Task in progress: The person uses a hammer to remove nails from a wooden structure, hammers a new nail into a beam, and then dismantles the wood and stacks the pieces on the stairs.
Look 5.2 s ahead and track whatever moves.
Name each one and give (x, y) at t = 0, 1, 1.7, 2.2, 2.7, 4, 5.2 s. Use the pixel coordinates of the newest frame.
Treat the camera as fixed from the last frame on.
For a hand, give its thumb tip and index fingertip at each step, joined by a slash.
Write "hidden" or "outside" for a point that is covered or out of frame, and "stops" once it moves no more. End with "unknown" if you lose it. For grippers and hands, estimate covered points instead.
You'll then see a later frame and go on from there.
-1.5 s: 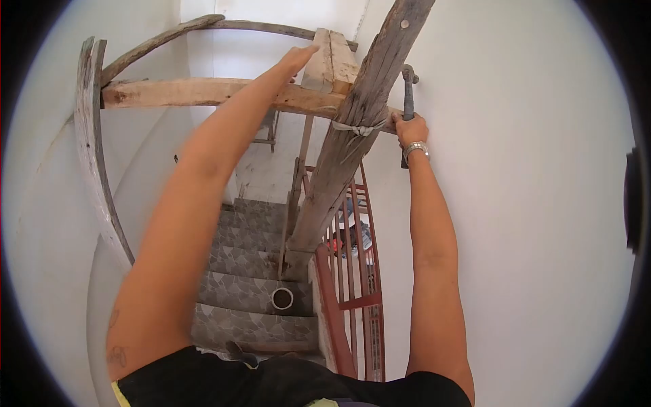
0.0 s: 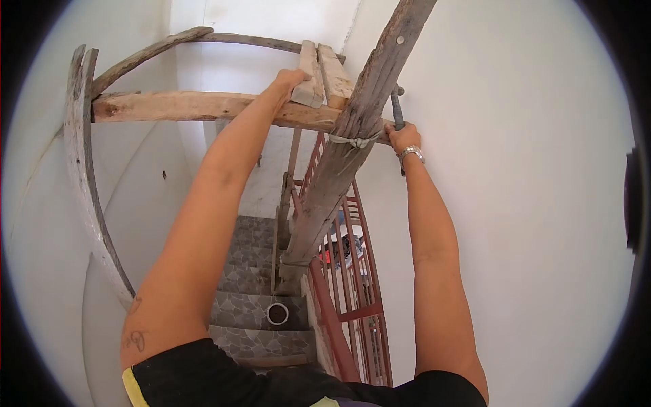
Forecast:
thick pale wooden plank: (308, 73) (294, 70) (294, 70) (294, 70) (294, 70) (292, 69) hidden
left hand: (310, 74)/(304, 80) (339, 63)/(333, 53) (345, 88)/(344, 90) (343, 84)/(339, 87) (344, 84)/(341, 87) (291, 72)/(287, 79) (252, 70)/(251, 74)

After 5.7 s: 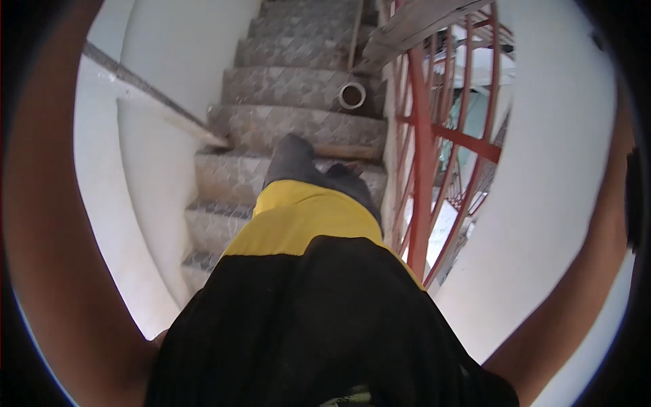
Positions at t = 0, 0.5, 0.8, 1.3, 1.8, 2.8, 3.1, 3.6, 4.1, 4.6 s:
claw hammer: hidden (434, 27) (360, 71) (355, 97) (349, 103) (372, 110) (405, 113) (605, 168) hidden hidden

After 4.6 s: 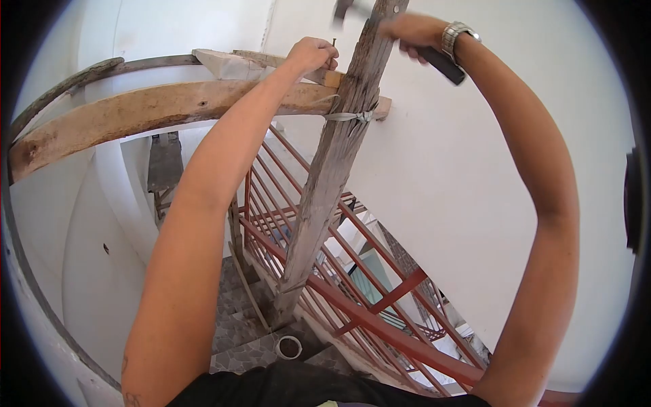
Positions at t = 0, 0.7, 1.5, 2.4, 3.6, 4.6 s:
claw hammer: (392, 25) (410, 24) (416, 18) (383, 21) outside outside
narrow wooden beam with orange end: (273, 61) (273, 61) (301, 70) stops
left hand: (333, 51)/(335, 58) (331, 48)/(333, 55) (303, 62)/(298, 70) (305, 68)/(302, 74) (303, 63)/(301, 73) (303, 63)/(299, 74)
right hand: (381, 23)/(397, 33) (405, 35)/(421, 43) (410, 23)/(425, 36) (396, 22)/(398, 23) outside outside

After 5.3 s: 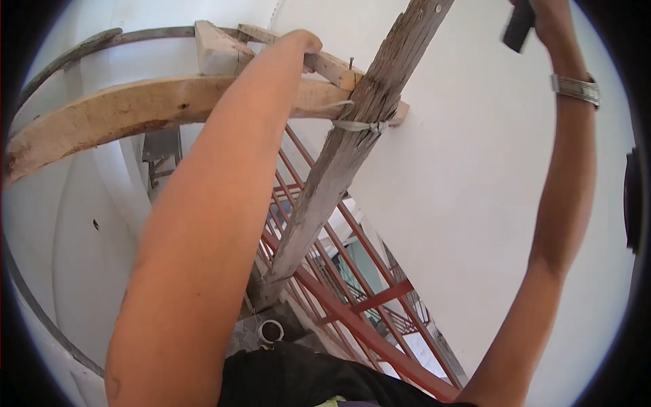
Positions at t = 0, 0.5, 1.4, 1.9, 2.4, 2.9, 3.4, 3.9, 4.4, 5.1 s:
claw hammer: (519, 25) (540, 33) (526, 104) (438, 35) (427, 40) (408, 89) (392, 99) (388, 105) (438, 186) (309, 386)
thick pale wooden plank: (219, 48) (219, 48) (219, 48) (219, 48) (219, 48) (219, 48) (219, 48) (209, 50) (215, 45) (237, 4)
narrow wooden beam with orange end: (315, 61) (316, 60) (321, 63) (323, 64) (321, 62) (315, 62) (297, 50) stops
left hand: (312, 50)/(310, 61) (314, 50)/(310, 62) (316, 50)/(310, 61) (316, 49)/(309, 60) (312, 49)/(309, 60) (314, 51)/(310, 61) (245, 4)/(217, 6) (232, 35)/(227, 50) (226, 29)/(221, 42) outside
right hand: outside outside (464, 32)/(473, 44) (430, 48)/(446, 59) (427, 59)/(444, 66) (409, 101)/(426, 112) (393, 127)/(401, 127) (387, 132)/(390, 131) (405, 205)/(406, 208) (294, 393)/(304, 389)

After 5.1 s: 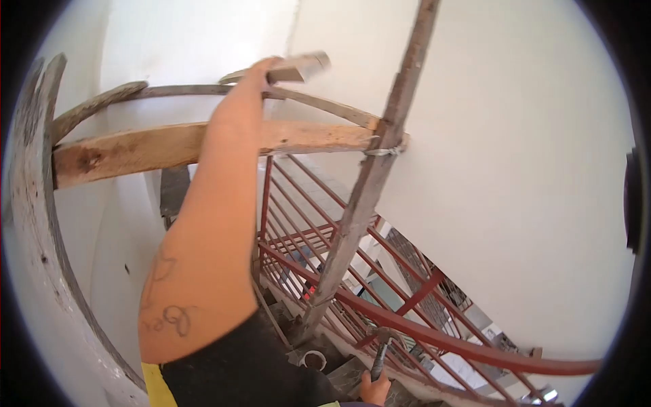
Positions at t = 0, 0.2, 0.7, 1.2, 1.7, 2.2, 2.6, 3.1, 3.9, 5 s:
claw hammer: (378, 362) (396, 384) outside outside outside outside outside outside (269, 379) outside
thick pale wooden plank: (280, 70) (284, 44) (356, 149) (378, 325) (437, 348) outside (340, 404) (309, 364) (284, 350) (290, 355)
left hand: (280, 61)/(279, 64) (280, 32)/(284, 39) (364, 157)/(354, 138) (402, 322)/(399, 287) (411, 386)/(426, 362) outside/(374, 405) (310, 401)/(320, 388) (273, 347)/(279, 340) (260, 329)/(266, 324) (257, 344)/(262, 340)
right hand: (367, 371)/(373, 369) (381, 395)/(386, 392) outside outside outside outside outside outside (258, 377)/(255, 383) outside

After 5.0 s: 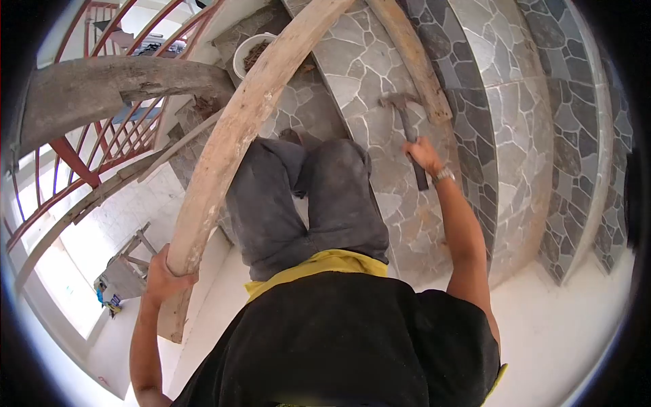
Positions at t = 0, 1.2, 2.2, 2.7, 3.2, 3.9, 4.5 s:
thick pale wooden plank: (224, 148) (226, 182) (275, 164) (233, 149) (202, 130) (219, 130) (211, 128)
short brown wooden plank: (412, 53) (412, 53) (412, 53) (412, 53) (412, 53) (412, 53) (393, 24)
left hand: (195, 277)/(184, 250) (209, 261)/(189, 237) (206, 157)/(208, 144) (151, 125)/(152, 117) (132, 118)/(136, 110) (274, 137)/(278, 129) (273, 134)/(272, 126)
right hand: (404, 147)/(410, 153) (454, 68)/(436, 59) (520, 219)/(517, 195) (392, 208)/(395, 177) (304, 173)/(306, 152) (293, 144)/(289, 137) (411, 81)/(432, 65)

